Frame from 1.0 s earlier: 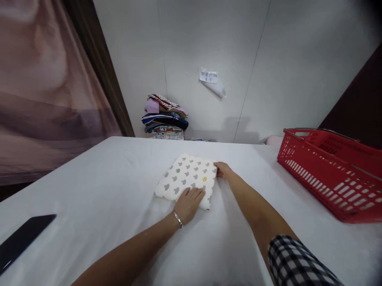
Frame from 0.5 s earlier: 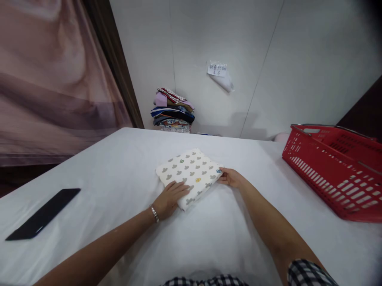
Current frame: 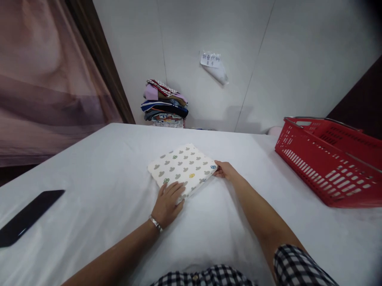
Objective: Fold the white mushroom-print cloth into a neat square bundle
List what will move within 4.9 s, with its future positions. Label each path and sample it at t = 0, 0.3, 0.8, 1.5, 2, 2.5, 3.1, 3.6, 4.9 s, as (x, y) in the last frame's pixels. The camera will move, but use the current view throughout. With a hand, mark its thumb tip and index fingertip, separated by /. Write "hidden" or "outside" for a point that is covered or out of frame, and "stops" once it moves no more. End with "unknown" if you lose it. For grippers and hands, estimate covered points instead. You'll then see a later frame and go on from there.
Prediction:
white mushroom-print cloth: (183, 168) (183, 169) (185, 170) (186, 172) (186, 173) (185, 174) (185, 177) (185, 174) (186, 168)
left hand: (181, 200)/(186, 189) (177, 202)/(186, 191) (179, 202)/(180, 195) (153, 163)/(153, 168) (171, 160)/(169, 153) (194, 154)/(190, 145) (200, 155)/(196, 148) (203, 154)/(200, 148) (191, 197)/(190, 178)

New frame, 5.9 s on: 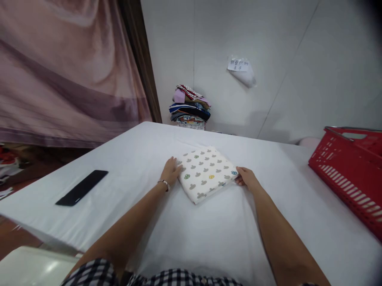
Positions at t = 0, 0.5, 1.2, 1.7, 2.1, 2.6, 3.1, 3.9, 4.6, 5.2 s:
white mushroom-print cloth: (205, 172) (208, 170) (221, 176) (218, 175) (218, 174) (213, 174) (210, 175) stops
left hand: (181, 166)/(178, 159) (186, 160)/(182, 160) (208, 156)/(202, 159) (208, 155)/(203, 161) (206, 156)/(198, 161) (201, 158)/(194, 164) (207, 168)/(204, 158) (209, 167)/(205, 160) (207, 158)/(203, 151) (208, 173)/(204, 162)
right hand: (236, 168)/(235, 171) (239, 164)/(243, 161) (245, 165)/(253, 159) (242, 163)/(252, 158) (239, 164)/(249, 160) (235, 164)/(245, 155) (214, 170)/(218, 161) (215, 161)/(220, 155) (212, 166)/(218, 159) (212, 176)/(216, 168)

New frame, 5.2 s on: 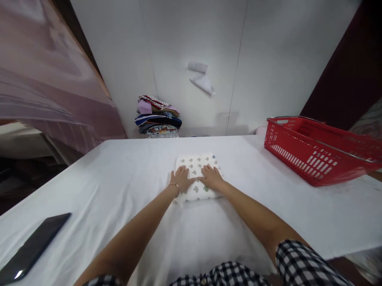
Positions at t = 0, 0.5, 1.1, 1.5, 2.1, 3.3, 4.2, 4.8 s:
white mushroom-print cloth: (199, 176) (199, 176) (199, 178) (208, 178) stops
left hand: (194, 176)/(188, 168) (184, 178)/(179, 172) (180, 181)/(177, 178) (195, 187)/(193, 185) (181, 180)/(184, 181) (182, 164)/(180, 166) (195, 164)/(191, 159) unknown
right hand: (199, 177)/(201, 170) (213, 173)/(215, 167) (214, 166)/(218, 163) (217, 161)/(218, 154) (185, 181)/(185, 171) (184, 190)/(184, 179) (213, 167)/(214, 160) (201, 159)/(204, 154)

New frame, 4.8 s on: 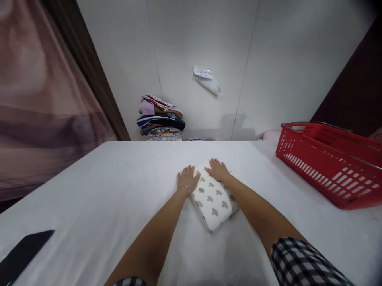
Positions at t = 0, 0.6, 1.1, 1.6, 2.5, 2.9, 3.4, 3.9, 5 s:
white mushroom-print cloth: (213, 195) (213, 195) (213, 195) (213, 195) (213, 195) (218, 194) (222, 191) (223, 190) (223, 187)
right hand: (206, 168)/(209, 162) (211, 181)/(213, 171) (211, 199)/(211, 186) (208, 206)/(205, 192) (243, 185)/(245, 180) (236, 181)/(239, 186) (241, 179)/(244, 179) (243, 178)/(243, 179) (221, 219)/(216, 202)

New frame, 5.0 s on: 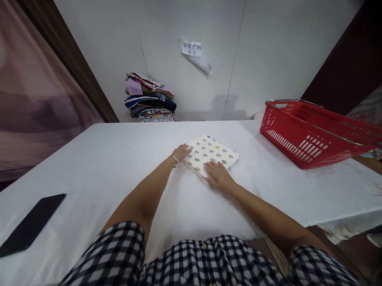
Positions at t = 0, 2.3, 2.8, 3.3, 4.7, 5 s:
white mushroom-print cloth: (208, 156) hidden (214, 117) (211, 160) (211, 165) (210, 167)
left hand: (190, 151)/(190, 147) (191, 164)/(191, 157) (185, 161)/(186, 158) (178, 165)/(179, 164) (189, 157)/(186, 163) (189, 158)/(186, 162)

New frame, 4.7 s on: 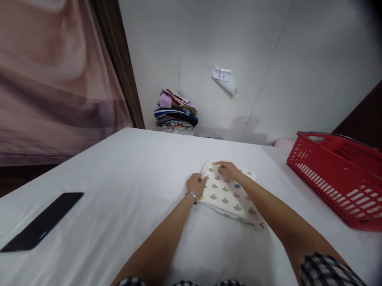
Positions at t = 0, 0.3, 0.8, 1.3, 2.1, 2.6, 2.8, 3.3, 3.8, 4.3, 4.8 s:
white mushroom-print cloth: (230, 193) (228, 194) (229, 193) (229, 191) (227, 186) stops
left hand: (206, 178)/(202, 183) (206, 178)/(203, 183) (203, 177)/(203, 184) (201, 178)/(201, 183) (201, 176)/(200, 181) (201, 176)/(199, 181) (205, 174)/(202, 170) (215, 182)/(213, 173) (216, 183)/(213, 173) (216, 183)/(213, 173) (214, 182)/(214, 177)
right hand: (220, 168)/(215, 164) (213, 167)/(208, 165) (209, 163)/(207, 163) (209, 163)/(207, 158) (203, 173)/(204, 165) (228, 177)/(230, 169) (233, 178)/(233, 171) (243, 193)/(242, 185) (247, 215)/(251, 199) (250, 214)/(252, 199) (255, 218)/(252, 197)

